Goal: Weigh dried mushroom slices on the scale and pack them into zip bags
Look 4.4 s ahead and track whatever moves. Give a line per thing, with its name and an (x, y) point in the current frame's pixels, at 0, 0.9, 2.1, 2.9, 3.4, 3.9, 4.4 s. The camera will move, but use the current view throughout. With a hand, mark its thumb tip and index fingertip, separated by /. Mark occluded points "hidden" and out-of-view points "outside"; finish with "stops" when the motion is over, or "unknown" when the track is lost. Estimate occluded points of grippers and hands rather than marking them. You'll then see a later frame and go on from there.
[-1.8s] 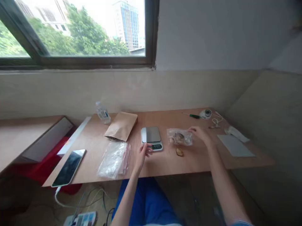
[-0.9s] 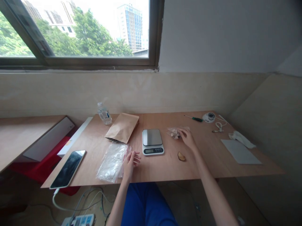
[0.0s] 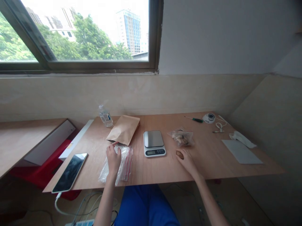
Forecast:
brown kraft paper pouch: (124, 130) (126, 131) stops
oval dried mushroom slice with dark rim: (180, 154) (154, 137) stops
left hand: (119, 147)/(118, 142) (121, 135)/(125, 132) (131, 138)/(133, 135) (129, 134)/(130, 133) (131, 136)/(133, 134) (131, 139)/(134, 137) (127, 135)/(128, 133)
right hand: (177, 154)/(175, 150) (128, 150)/(124, 147) (131, 147)/(130, 146) (151, 140)/(149, 138) (133, 148)/(128, 144) (132, 143)/(127, 142) (148, 151)/(145, 144)

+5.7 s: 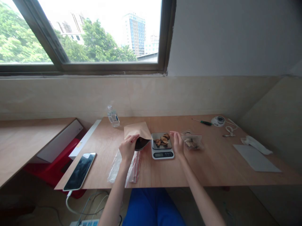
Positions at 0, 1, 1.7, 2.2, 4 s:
golden dried mushroom slice: hidden hidden (151, 149) (156, 135) (156, 135)
left hand: (137, 137)/(138, 135) (139, 141)/(141, 139) (135, 137)/(136, 135) (130, 137)/(131, 135) (136, 142)/(138, 139)
right hand: (174, 134)/(169, 133) (141, 146)/(138, 145) (154, 149)/(153, 143) (158, 135)/(153, 134) (138, 146)/(135, 146)

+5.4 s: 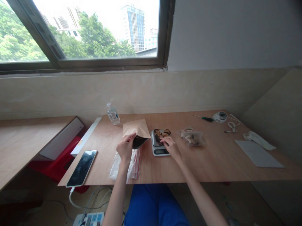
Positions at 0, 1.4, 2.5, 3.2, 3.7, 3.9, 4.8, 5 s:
brown kraft paper pouch: (136, 131) (134, 129) (130, 127) stops
empty clear zip bag: (124, 164) (124, 164) (128, 159) (148, 154) (133, 153) (134, 152) (130, 153) (132, 157)
flat tan dried mushroom slice: hidden hidden (167, 135) (167, 135) (166, 135) (165, 132) (178, 144) (178, 144)
left hand: (134, 136)/(134, 134) (131, 137)/(132, 135) (135, 161)/(134, 161) (155, 162)/(154, 153) (137, 159)/(137, 153) (130, 159)/(131, 152) (121, 159)/(126, 150) (130, 162)/(136, 156)
right hand: (164, 142)/(160, 143) (174, 133)/(171, 131) (175, 163)/(170, 157) (153, 155)/(150, 156) (169, 136)/(166, 134) (165, 132)/(165, 132) (179, 145)/(176, 144) (183, 153)/(179, 151)

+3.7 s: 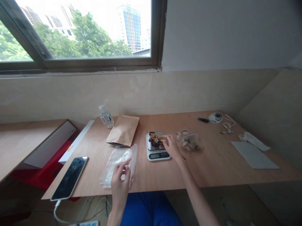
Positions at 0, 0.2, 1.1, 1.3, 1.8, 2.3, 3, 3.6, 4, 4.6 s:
brown dried mushroom slice: (184, 158) (184, 158) (184, 158) (184, 158) (184, 158) hidden hidden hidden hidden (162, 144)
flat tan dried mushroom slice: (161, 138) (160, 135) (173, 147) stops
left hand: (129, 167)/(130, 160) (121, 168)/(123, 159) (111, 168)/(117, 157) (122, 169)/(129, 162) (126, 178)/(133, 171) (127, 177)/(132, 171) (127, 177)/(132, 172) (129, 176)/(134, 171) (130, 175)/(134, 171) (129, 173)/(132, 170)
right hand: (164, 140)/(162, 138) (161, 135)/(160, 134) (175, 148)/(171, 147) (178, 157)/(175, 155) (180, 160)/(178, 156) (177, 155)/(176, 152) (174, 148)/(171, 146) (178, 157)/(173, 155) (178, 157)/(174, 155) (163, 143)/(161, 139)

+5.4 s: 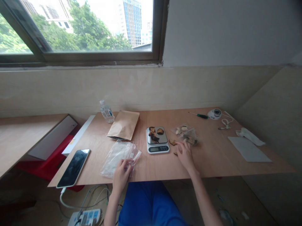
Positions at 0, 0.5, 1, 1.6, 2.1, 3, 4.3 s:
empty clear zip bag: (126, 158) (125, 158) (125, 158) (124, 158) (132, 158) (130, 151) (125, 159)
flat tan dried mushroom slice: (173, 143) (173, 143) (167, 134) (163, 137) stops
left hand: (130, 164)/(133, 162) (130, 164)/(132, 162) (130, 164)/(132, 162) (129, 163)/(132, 162) (141, 159)/(142, 152) (127, 153)/(127, 145) (117, 133)/(120, 130)
right hand: (177, 147)/(175, 143) (174, 144)/(172, 141) (167, 137)/(167, 134) (178, 148)/(176, 146) (144, 159)/(143, 155) (168, 158)/(164, 159) (153, 154)/(148, 154)

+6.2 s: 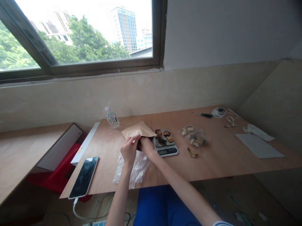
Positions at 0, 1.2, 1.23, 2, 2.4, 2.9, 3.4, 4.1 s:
brown kraft paper pouch: (138, 132) (136, 131) (136, 131) (132, 131) stops
empty clear zip bag: (134, 167) (134, 167) (134, 167) (139, 162) (138, 163) (138, 163) (138, 163) (138, 159)
flat tan dried mushroom slice: (170, 139) (170, 139) (170, 139) (181, 144) stops
small dark dried mushroom slice: hidden (172, 159) (172, 159) (172, 159) (172, 159) (169, 140) stops
left hand: (139, 138)/(139, 135) (133, 138)/(132, 135) (132, 138)/(132, 136) (145, 161)/(144, 155) (143, 171)/(142, 160) (143, 171)/(143, 159) (141, 169)/(144, 160) (138, 164)/(139, 156)
right hand: (138, 142)/(137, 142) (176, 157)/(174, 153) (176, 154)/(174, 151) (180, 147)/(177, 142) (174, 160)/(168, 157) (178, 145)/(175, 139) (190, 157)/(187, 151) (188, 156)/(186, 151)

